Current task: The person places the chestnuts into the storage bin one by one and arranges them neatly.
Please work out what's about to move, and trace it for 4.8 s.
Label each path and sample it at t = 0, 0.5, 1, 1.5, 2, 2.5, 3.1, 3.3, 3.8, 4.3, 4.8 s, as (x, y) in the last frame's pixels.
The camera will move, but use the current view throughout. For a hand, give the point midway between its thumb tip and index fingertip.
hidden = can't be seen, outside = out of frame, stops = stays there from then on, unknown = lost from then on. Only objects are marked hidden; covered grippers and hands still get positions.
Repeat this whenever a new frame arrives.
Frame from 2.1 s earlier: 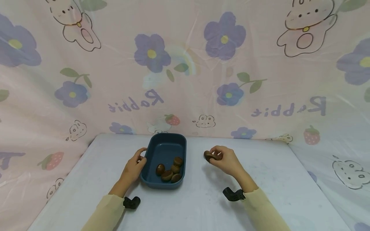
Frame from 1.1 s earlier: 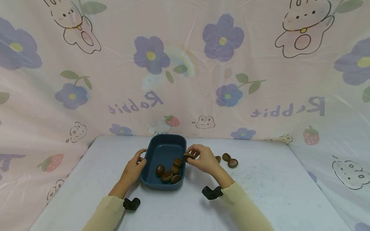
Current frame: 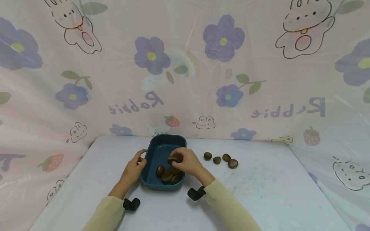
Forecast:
brown chestnut: (172, 160) (169, 162) (168, 165) stops
right hand: (173, 161) (170, 164) (168, 166) (168, 167) (168, 166) (173, 161) (182, 157) (186, 157) (194, 155) (203, 155) (213, 155)

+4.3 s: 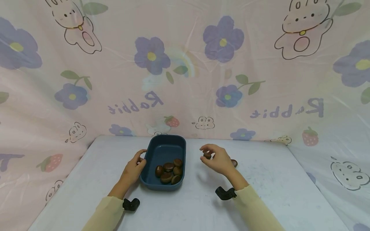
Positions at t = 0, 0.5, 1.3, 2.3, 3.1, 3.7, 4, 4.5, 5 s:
right hand: (202, 155) (212, 155) (228, 157) (236, 159) (235, 163) (235, 165) (234, 166) (234, 164) (231, 163)

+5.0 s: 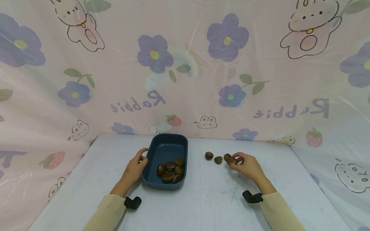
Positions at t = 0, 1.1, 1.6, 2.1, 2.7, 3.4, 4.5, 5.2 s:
large brown chestnut: (231, 161) (222, 158) (212, 159) (203, 159) (191, 161) (177, 164) (172, 167) (172, 167)
right hand: (233, 163) (225, 160) (215, 161) (205, 162) (192, 162) (177, 165) (174, 169) (173, 170)

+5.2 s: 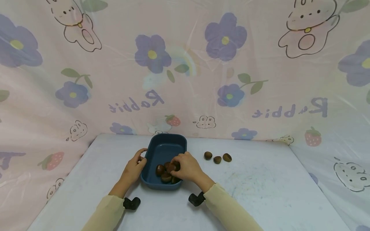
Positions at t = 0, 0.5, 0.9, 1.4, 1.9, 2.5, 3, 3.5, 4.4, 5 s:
right hand: (172, 170) (173, 169) (176, 165) (183, 162) (190, 160) (205, 159) (215, 158) (223, 157) (227, 157) (228, 157)

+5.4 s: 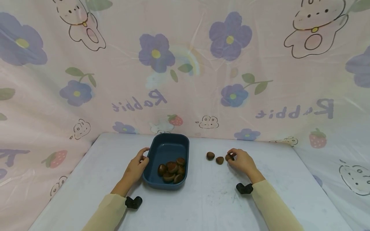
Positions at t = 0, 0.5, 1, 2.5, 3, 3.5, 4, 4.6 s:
brown chestnut: (230, 158) (230, 157) (229, 157) (214, 156) (206, 158) (196, 160) (186, 163) (180, 167)
right hand: (231, 158) (231, 158) (230, 158) (216, 158) (207, 159) (198, 161) (187, 164) (181, 168)

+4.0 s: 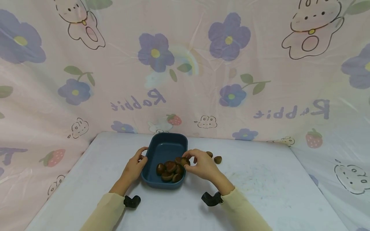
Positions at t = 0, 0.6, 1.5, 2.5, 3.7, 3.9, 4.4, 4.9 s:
brown chestnut: (185, 162) (179, 166) (177, 170) stops
right hand: (185, 163) (179, 167) (179, 172) (177, 172) (180, 166) (183, 164) (189, 161) (195, 161)

